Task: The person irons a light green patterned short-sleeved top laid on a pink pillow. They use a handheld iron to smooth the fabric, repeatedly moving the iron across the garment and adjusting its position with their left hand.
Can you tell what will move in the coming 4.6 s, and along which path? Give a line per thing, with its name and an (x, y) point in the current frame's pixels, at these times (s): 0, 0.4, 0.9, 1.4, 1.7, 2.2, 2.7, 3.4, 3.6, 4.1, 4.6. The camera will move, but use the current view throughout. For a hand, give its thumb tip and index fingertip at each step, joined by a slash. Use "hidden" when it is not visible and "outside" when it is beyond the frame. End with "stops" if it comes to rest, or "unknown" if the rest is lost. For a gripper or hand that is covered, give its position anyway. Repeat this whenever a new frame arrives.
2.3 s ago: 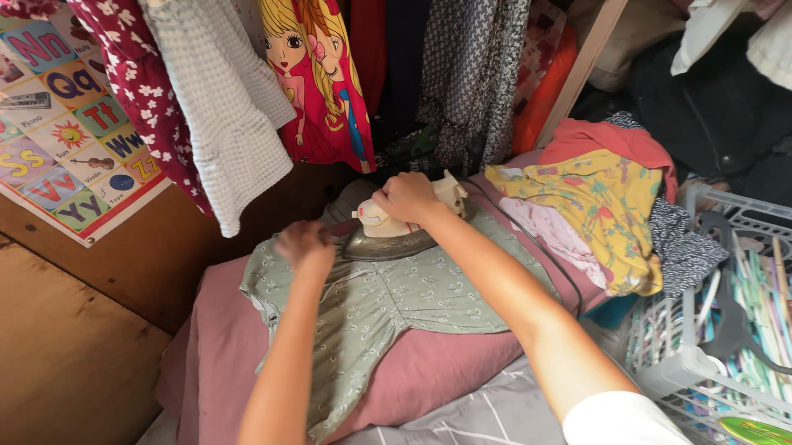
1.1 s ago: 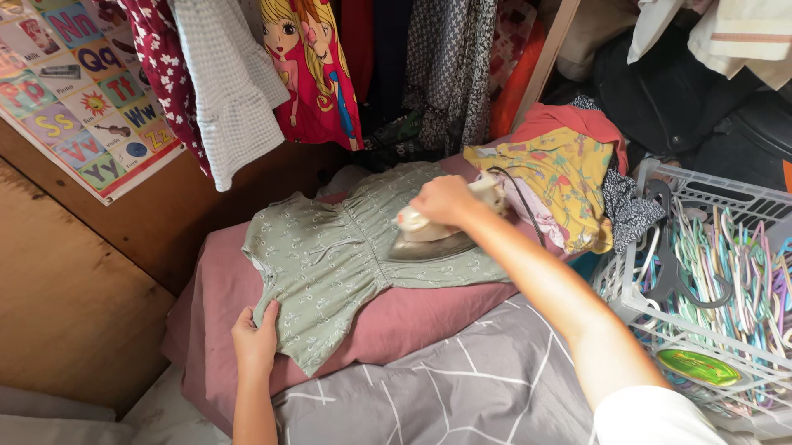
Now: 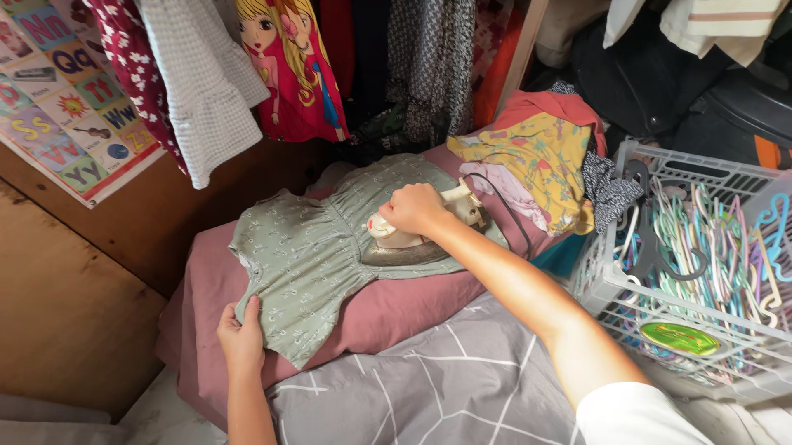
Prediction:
cream and metal clothes iron: (421, 235) (464, 237) (433, 249) (457, 247) (435, 250) (456, 238) (454, 230) (439, 213) (428, 213) (428, 192) (411, 196)
right hand: (387, 206)/(401, 215) (448, 200)/(462, 209) (401, 214)/(417, 223) (429, 209)/(443, 219) (404, 216)/(421, 225) (429, 202)/(442, 209) (430, 192)/(439, 199) (419, 176)/(426, 181) (408, 178)/(415, 185) (409, 160)/(416, 164) (390, 163)/(399, 168)

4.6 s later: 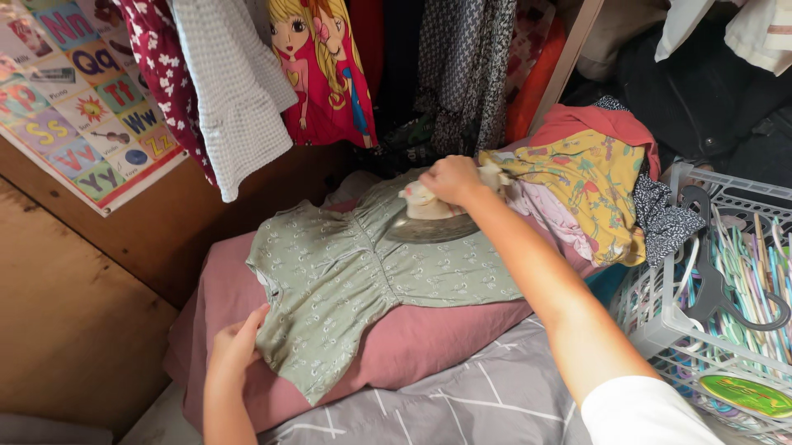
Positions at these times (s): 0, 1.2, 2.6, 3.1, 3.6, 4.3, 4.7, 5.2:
cream and metal clothes iron: (443, 211) (421, 215) (414, 188) (426, 172) (416, 185) (459, 215) (440, 230) (485, 237)
left hand: (263, 311)/(263, 327) (260, 258)/(264, 269) (259, 260)/(264, 263) (259, 260)/(262, 264) (257, 259)/(259, 259) (255, 261)/(257, 263) (279, 265)/(275, 280) (281, 316)/(286, 317)
right hand: (423, 175)/(432, 180) (399, 180)/(412, 188) (392, 155)/(400, 159) (408, 138)/(418, 145) (394, 151)/(409, 158) (437, 181)/(449, 187) (416, 193)/(429, 200) (464, 203)/(474, 212)

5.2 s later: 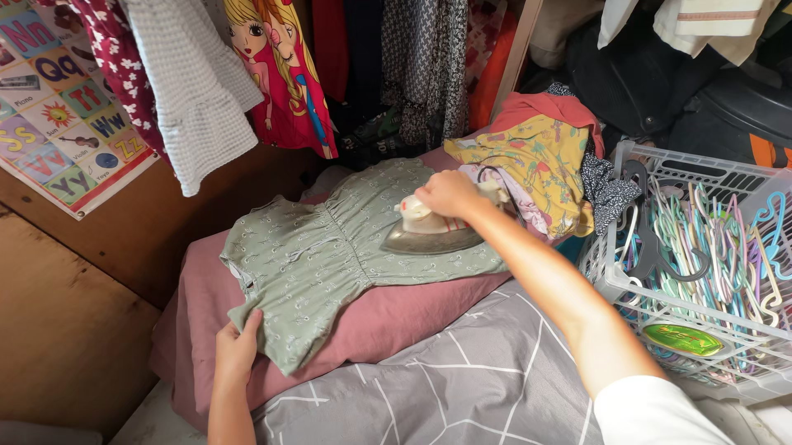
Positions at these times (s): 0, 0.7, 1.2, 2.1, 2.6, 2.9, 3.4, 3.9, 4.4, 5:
cream and metal clothes iron: (443, 222) (451, 256) (450, 266) (479, 266) (425, 269) (468, 261) (430, 263) (426, 246) (442, 231) (493, 171)
light green patterned top: (348, 242) (345, 250) (349, 252) (348, 250) (341, 252) (347, 251) (345, 251) (343, 250) (348, 252) (332, 234)
left hand: (258, 313)/(263, 315) (249, 316)/(258, 317) (250, 317)/(259, 317) (248, 316)/(257, 316) (240, 317)/(250, 317) (243, 317)/(252, 317) (245, 317)/(253, 316) (244, 317)/(252, 315) (297, 329)/(294, 331) (197, 234)/(208, 230)
right hand: (420, 193)/(431, 201) (425, 217)/(440, 226) (417, 225)/(432, 233) (456, 220)/(467, 231) (394, 228)/(409, 238) (443, 218)/(455, 228) (401, 221)/(415, 229) (400, 202)/(409, 211) (436, 183)/(441, 196) (530, 155)/(514, 162)

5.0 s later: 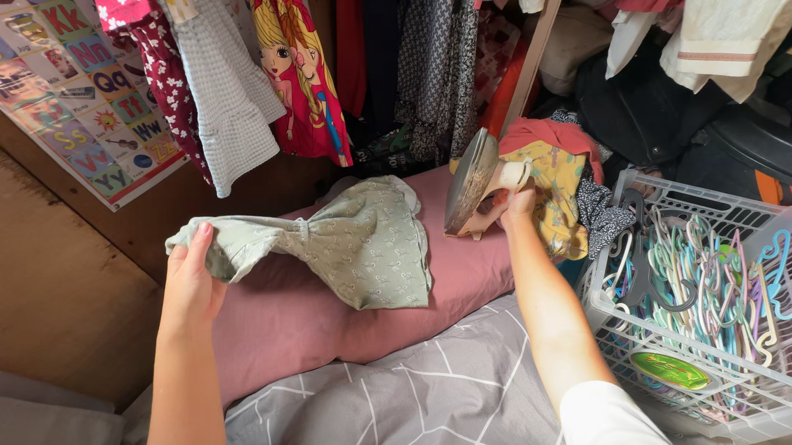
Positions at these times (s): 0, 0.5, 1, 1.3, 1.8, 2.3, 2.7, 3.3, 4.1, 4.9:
cream and metal clothes iron: (483, 185) (486, 188) (486, 188) (486, 188) (486, 188) (486, 188) (486, 188) (486, 188) (519, 118) (543, 114)
light green patterned top: (324, 235) (327, 237) (315, 238) (271, 227) (330, 295) (360, 268) (354, 260) (361, 232) (361, 232) (347, 241)
left hand: (202, 227)/(212, 224) (217, 204)/(229, 201) (188, 198)/(196, 201) outside (156, 186)/(168, 185) (253, 212)/(265, 209) (278, 208)/(279, 203) (350, 240)/(350, 241) (509, 251)/(503, 222) (494, 236)/(473, 209)
right hand: (526, 172)/(510, 178) (490, 197)/(493, 194) (465, 235)/(461, 227) (624, 76)/(609, 55) (484, 83)/(490, 93) (446, 146)/(453, 148) (406, 173)/(426, 155) (498, 197)/(515, 189) (537, 130)/(542, 115) (563, 134)/(571, 113)

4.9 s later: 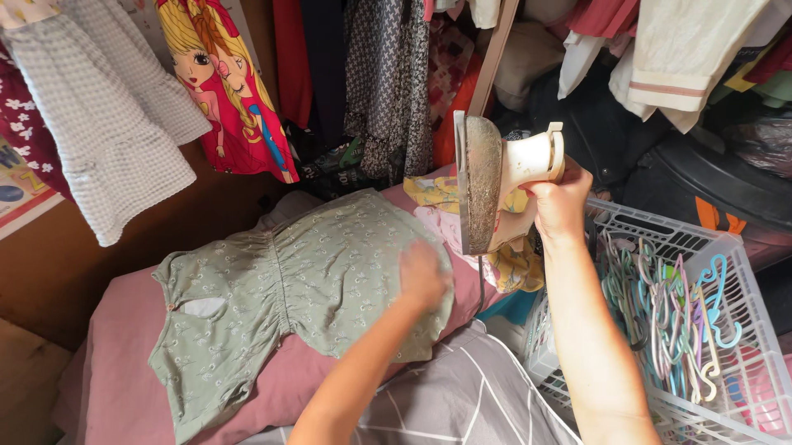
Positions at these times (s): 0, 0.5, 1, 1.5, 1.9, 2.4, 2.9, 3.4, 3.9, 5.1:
cream and metal clothes iron: (497, 179) (467, 223) (369, 270) (351, 313) (404, 323) (349, 322) (370, 323) (419, 320) (342, 312) (343, 298)
light green patterned top: (287, 282) (291, 282) (282, 295) (282, 290) (291, 287) (280, 295) (282, 290) (283, 293) (274, 290) (272, 294)
left hand: (451, 272)/(430, 242) (482, 306)/(476, 302) (394, 368)/(390, 361) (207, 343)/(166, 362) (171, 345)/(170, 360) (147, 363)/(158, 368) (143, 360)/(156, 358) (133, 360)/(140, 372) (130, 360)/(138, 364) (119, 363)/(130, 363)
right hand: (522, 178)/(530, 157) (495, 192)/(496, 170) (405, 217)/(403, 207) (338, 297)/(350, 272) (381, 306)/(413, 286) (317, 323)/(352, 293) (331, 321)/(367, 289) (395, 300)/(426, 283) (299, 302)/(336, 279) (306, 295)/(343, 266)

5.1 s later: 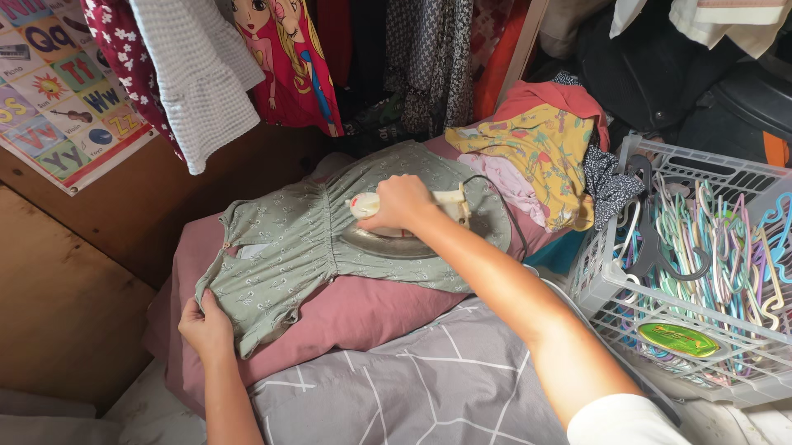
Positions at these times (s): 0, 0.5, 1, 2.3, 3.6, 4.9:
cream and metal clothes iron: (403, 225) (448, 207) (399, 201) (391, 176) (412, 179) (392, 178)
left hand: (206, 291)/(214, 292) (203, 292)/(212, 291) (200, 292)/(209, 291) (230, 212)/(221, 213) (231, 217)/(222, 234) (208, 222)/(206, 228)
right hand: (363, 230)/(395, 204) (417, 204)/(447, 186) (364, 207)/(390, 183) (359, 177)/(384, 156) (381, 173)/(407, 157) (361, 178)/(386, 160)

